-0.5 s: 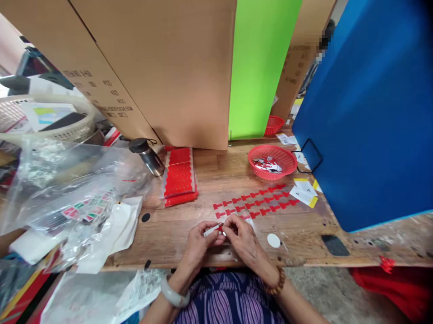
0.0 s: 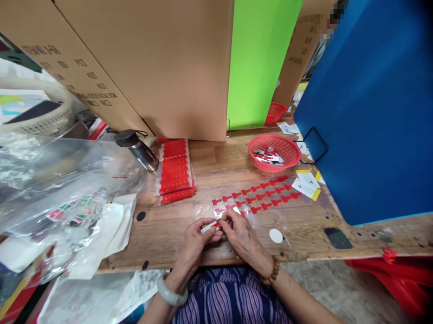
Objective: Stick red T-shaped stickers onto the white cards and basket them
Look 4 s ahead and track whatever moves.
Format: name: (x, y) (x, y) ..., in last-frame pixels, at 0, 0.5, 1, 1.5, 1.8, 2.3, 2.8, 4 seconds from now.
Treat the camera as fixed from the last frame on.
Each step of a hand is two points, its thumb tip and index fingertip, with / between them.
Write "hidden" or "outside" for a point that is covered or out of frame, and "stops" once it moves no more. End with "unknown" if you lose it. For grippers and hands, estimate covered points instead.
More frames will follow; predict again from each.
small white card: (210, 226) (210, 224) (209, 224) (211, 229) (210, 231) (210, 234) (228, 193) hidden
red T-shaped sticker: (218, 223) (218, 222) (218, 224) (220, 229) (219, 232) (220, 237) hidden hidden
left hand: (222, 226)/(215, 220) (221, 225)/(216, 219) (221, 226)/(217, 220) (222, 231)/(218, 225) (221, 231)/(217, 225) (217, 236)/(213, 225) (207, 224)/(204, 217) (129, 135)/(104, 128)
right hand: (223, 221)/(223, 225) (223, 220)/(223, 225) (222, 221)/(223, 224) (221, 219)/(223, 227) (221, 225)/(222, 228) (213, 242)/(219, 239) (230, 202)/(238, 201) (252, 214)/(252, 203)

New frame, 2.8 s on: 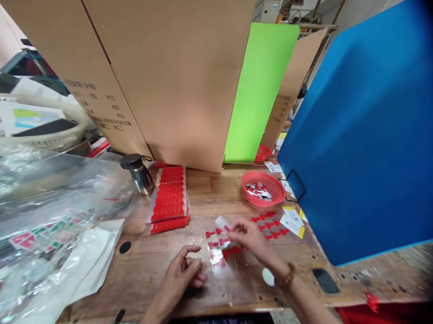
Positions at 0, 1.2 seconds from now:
left hand: (202, 257)/(197, 250) (136, 159)/(114, 150)
right hand: (226, 234)/(233, 234) (244, 250)/(243, 238)

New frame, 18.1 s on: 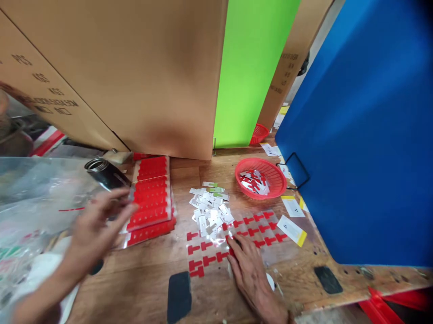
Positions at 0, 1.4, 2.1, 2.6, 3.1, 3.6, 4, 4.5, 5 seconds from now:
small white card: hidden hidden hidden hidden (217, 221) (198, 238) (167, 256) (185, 246) (185, 247)
right hand: (234, 259)/(229, 240) (259, 244)/(254, 228) (260, 241)/(256, 225) (230, 234)/(225, 227) (217, 227)/(213, 227) (201, 241)/(209, 242) (194, 267)/(192, 274) (200, 269)/(194, 277) (198, 270)/(194, 278)

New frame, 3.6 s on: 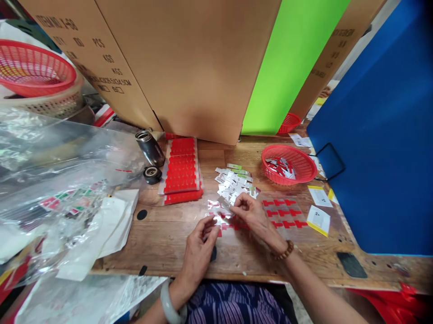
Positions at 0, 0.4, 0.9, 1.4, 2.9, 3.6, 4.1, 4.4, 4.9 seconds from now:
small white card: (226, 204) (202, 212) (213, 211) (213, 212) (221, 247) (222, 247) (223, 246) (223, 244) (222, 239)
red T-shaped sticker: (217, 234) (217, 234) (217, 234) (215, 233) (225, 247) (225, 247) (226, 246) (226, 246) (225, 241)
left hand: (218, 228)/(216, 219) (206, 213)/(203, 215) (216, 208)/(211, 212) (218, 212)/(213, 210) (228, 257)/(225, 242) (230, 256)/(226, 243) (234, 255)/(228, 243) (234, 251)/(227, 241) (233, 242)/(225, 235)
right hand: (229, 207)/(236, 210) (221, 227)/(220, 231) (225, 231)/(220, 236) (223, 231)/(220, 236) (235, 248)/(236, 252) stops

